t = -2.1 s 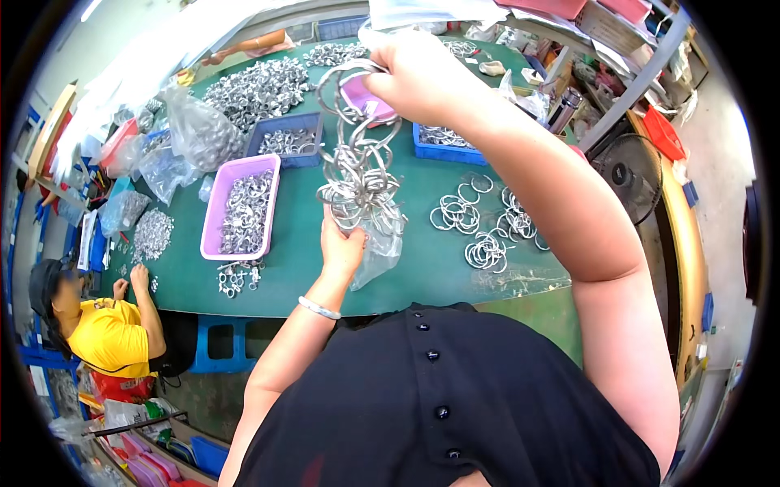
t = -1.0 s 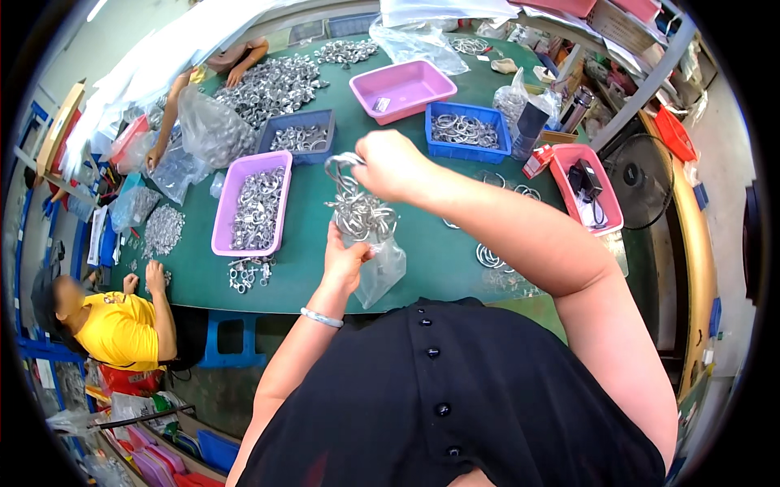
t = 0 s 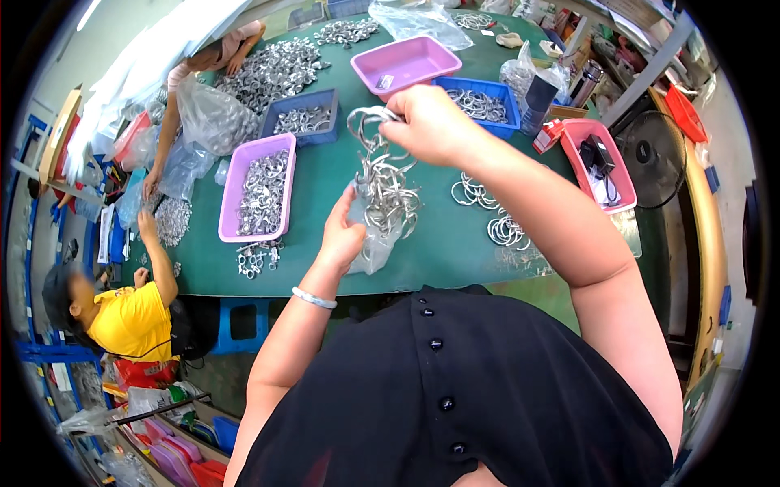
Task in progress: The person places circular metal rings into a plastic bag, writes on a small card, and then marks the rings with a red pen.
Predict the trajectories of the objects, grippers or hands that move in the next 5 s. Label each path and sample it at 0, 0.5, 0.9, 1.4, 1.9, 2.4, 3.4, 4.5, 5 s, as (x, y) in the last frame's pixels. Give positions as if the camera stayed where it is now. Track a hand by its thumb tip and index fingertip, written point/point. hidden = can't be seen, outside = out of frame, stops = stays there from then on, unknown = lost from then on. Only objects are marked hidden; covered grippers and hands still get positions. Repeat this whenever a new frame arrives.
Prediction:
clear plastic bag: (377, 239) (386, 209) (379, 221) (364, 229) (352, 227) (331, 193) (371, 206) stops
large tangle of metal rings: (385, 180) (419, 131) (355, 139) (349, 198) (356, 222) (352, 199) (382, 214) stops
left hand: (360, 230)/(352, 189) (373, 212)/(362, 170) (365, 217)/(349, 177) (339, 228)/(322, 194) (328, 235)/(311, 197) (299, 222)/(287, 173) (338, 233)/(320, 200) (328, 231)/(313, 207) (329, 231)/(319, 206)
right hand: (387, 128)/(394, 128) (407, 51)/(416, 53) (338, 40)/(351, 42) (329, 161)/(339, 157) (351, 205)/(355, 195) (376, 167)/(371, 154) (534, 226)/(544, 198) (545, 208)/(546, 197) (552, 194)/(552, 183)

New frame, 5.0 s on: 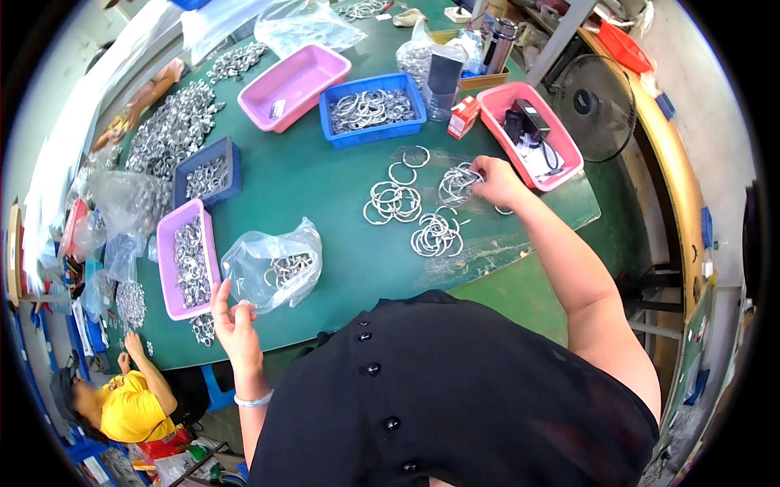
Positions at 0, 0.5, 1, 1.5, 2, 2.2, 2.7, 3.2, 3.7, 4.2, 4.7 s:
clear plastic bag: (273, 264) (283, 264) (287, 273) (283, 272) (279, 272) (279, 273) (280, 273) (278, 272) (282, 269) (292, 273) (286, 275)
bunch of metal rings: (461, 184) (374, 206) (255, 276) (283, 273) (283, 273) (283, 273) (283, 273) (283, 273) (283, 273) hidden hidden
bunch of metal rings: (392, 202) (392, 202) (392, 202) (392, 202) (392, 202) (392, 202) (384, 205) (382, 206) (377, 200) (240, 273) (267, 288)
single open metal ring: hidden hidden hidden hidden hidden hidden hidden hidden hidden (334, 255) (351, 223)
left hand: (242, 304)/(228, 281) (260, 298)/(244, 274) (261, 298)/(237, 269) (258, 296)/(236, 267) (251, 317)/(242, 293) (249, 323)/(241, 299) (251, 321)/(243, 298) (252, 314)/(244, 295) (254, 302)/(242, 270) (267, 300)/(251, 269) (261, 303)/(239, 272)
right hand: (476, 188)/(474, 174) (410, 187)/(402, 173) (262, 264)/(256, 253) (253, 259)/(240, 250) (425, 182)/(421, 167) (424, 172)/(419, 164) (410, 228)/(385, 191) (407, 219)/(392, 197) (397, 211)/(392, 188) (276, 291)/(255, 260) (270, 264)/(249, 247)

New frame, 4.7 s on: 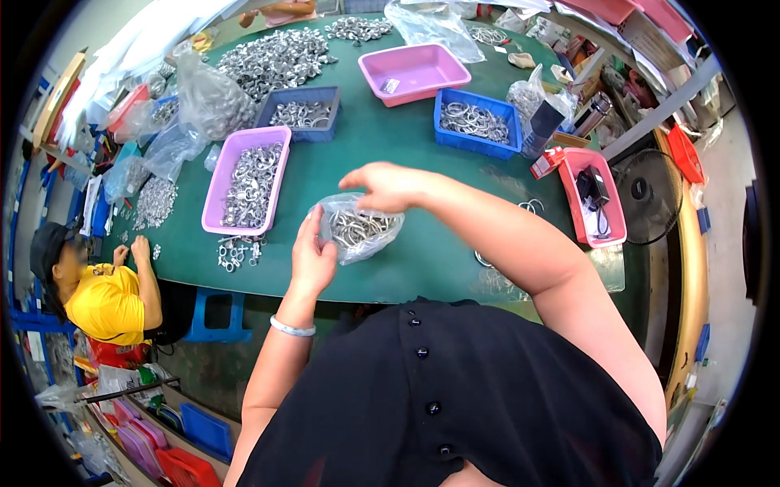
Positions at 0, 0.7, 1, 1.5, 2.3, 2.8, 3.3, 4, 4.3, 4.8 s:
clear plastic bag: (360, 228) (354, 222) (345, 227) (357, 220) (363, 211) (354, 210) stops
bunch of metal rings: (361, 225) (361, 225) (361, 225) (362, 216) (375, 207) hidden hidden hidden hidden hidden
bunch of metal rings: (491, 250) (491, 250) (491, 250) (491, 250) (491, 250) (491, 250) (491, 250) (497, 255) (489, 259) (476, 265)
few open metal rings: (530, 207) (530, 207) (530, 207) (530, 207) (530, 207) (522, 207) (529, 226) (556, 238) (554, 238) (519, 251)
single open metal ring: (454, 201) (444, 195) (362, 214) hidden hidden hidden hidden hidden hidden hidden
left hand: (326, 244)/(318, 205) (322, 243)/(313, 209) (321, 242)/(311, 205) (319, 250)/(322, 216) (313, 218)/(321, 193) (345, 235)/(352, 213) (453, 275)/(471, 246) (483, 270)/(507, 229) (485, 265)/(491, 232) (481, 268)/(473, 245)
right hand: (361, 207)/(342, 184) (449, 201)/(447, 198) (368, 220)/(364, 210) (377, 182)/(380, 183) (381, 173)/(389, 178) (516, 219)/(524, 212) (526, 241)/(522, 234) (544, 256)/(550, 248) (544, 252)/(545, 249) (502, 272)/(502, 266)

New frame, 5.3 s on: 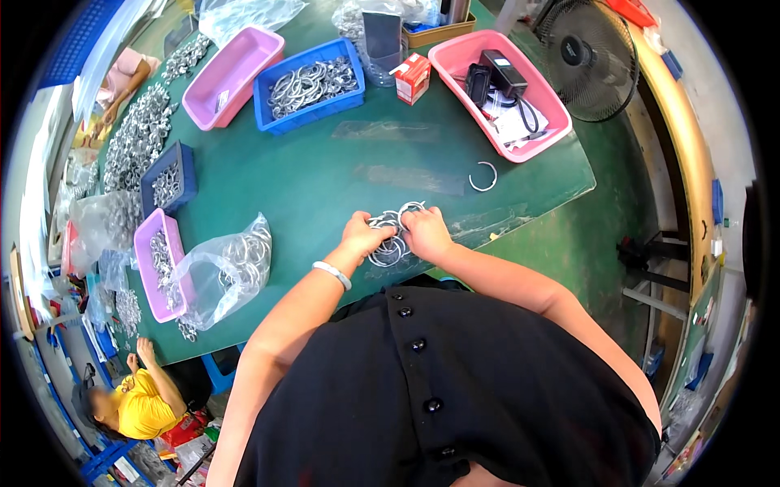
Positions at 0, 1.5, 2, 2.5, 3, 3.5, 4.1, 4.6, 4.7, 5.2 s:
bunch of metal rings: (389, 239) (275, 238) (214, 292) (232, 262) (232, 262) (232, 262) (232, 262) hidden hidden hidden
few open metal rings: (412, 214) (218, 246) (158, 330) hidden hidden hidden hidden hidden hidden hidden
single open metal ring: (484, 177) (484, 177) (481, 176) (477, 175) (474, 175) (293, 216) hidden hidden hidden hidden
left hand: (393, 233)/(367, 216) (245, 238)/(251, 228) (180, 307)/(191, 287) (183, 271)/(197, 258) (200, 307)/(193, 289) (223, 324)/(207, 302) (213, 325)/(212, 324) (252, 308)/(248, 298) (291, 297)/(287, 283) (393, 276)/(384, 251)
right hand: (409, 232)/(407, 228) (270, 234)/(263, 216) (206, 301)/(202, 293) (197, 268)/(190, 256) (475, 180)/(478, 176) (323, 215)/(319, 210) (283, 257)/(297, 251) (542, 173)/(541, 167) (550, 152)/(546, 147) (502, 129)/(499, 127)

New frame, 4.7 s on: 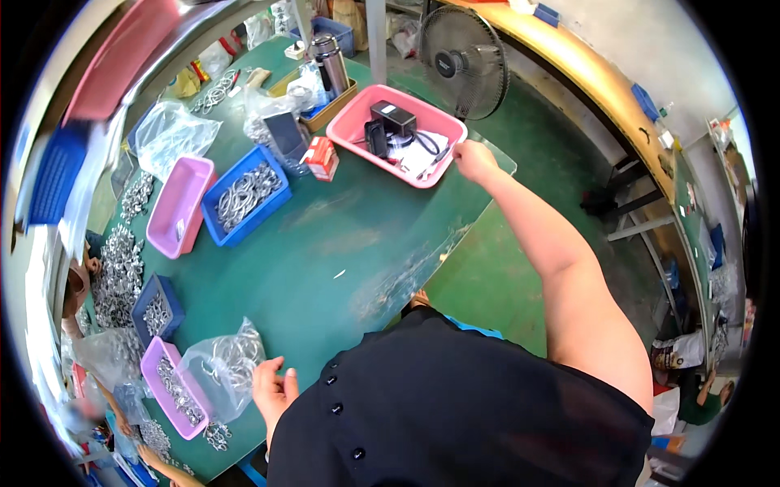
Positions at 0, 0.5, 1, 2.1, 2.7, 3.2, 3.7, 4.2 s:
small white card: hidden hidden (415, 203) (321, 289) (352, 242) (427, 186) hidden hidden
left hand: (289, 372)/(281, 360) (365, 324)/(349, 307) (395, 221)/(383, 210) (315, 306)/(313, 299) (340, 264)/(341, 254) (426, 193)/(419, 192) (434, 189)/(423, 178) (406, 193)/(397, 175)
right hand: (459, 163)/(455, 160) (416, 165)/(412, 165) (419, 186)/(414, 185) (431, 152)/(424, 152) (424, 137)/(411, 135) (422, 144)/(409, 144) (415, 155)/(412, 156) (419, 129)/(412, 126)

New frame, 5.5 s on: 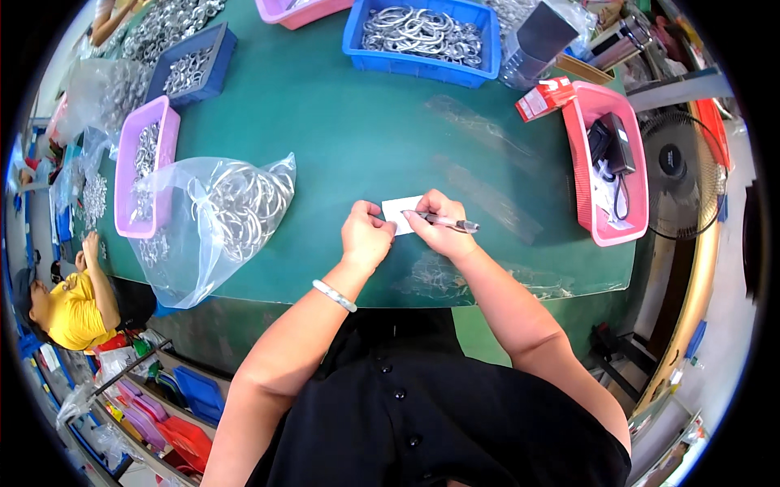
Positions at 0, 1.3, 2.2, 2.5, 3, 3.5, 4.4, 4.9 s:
small white card: (402, 214) (406, 210) (405, 209) (405, 209) (404, 210) (398, 224) (219, 238) (219, 238)
pen: (447, 222) (454, 219) (452, 223) (451, 223) (461, 218) (570, 205) hidden hidden
left hand: (389, 220)/(376, 208) (391, 219)/(377, 209) (387, 219)/(374, 205) (388, 219)/(374, 207) (388, 219)/(375, 209) (381, 235)/(376, 222) (115, 255)/(107, 242) (263, 373)/(265, 366)
right hand: (407, 209)/(422, 209) (415, 209)/(431, 213) (417, 210)/(431, 214) (417, 211)/(433, 215) (421, 208)/(435, 212) (574, 189)/(577, 174) (454, 179)/(445, 135) (258, 197)/(213, 177)

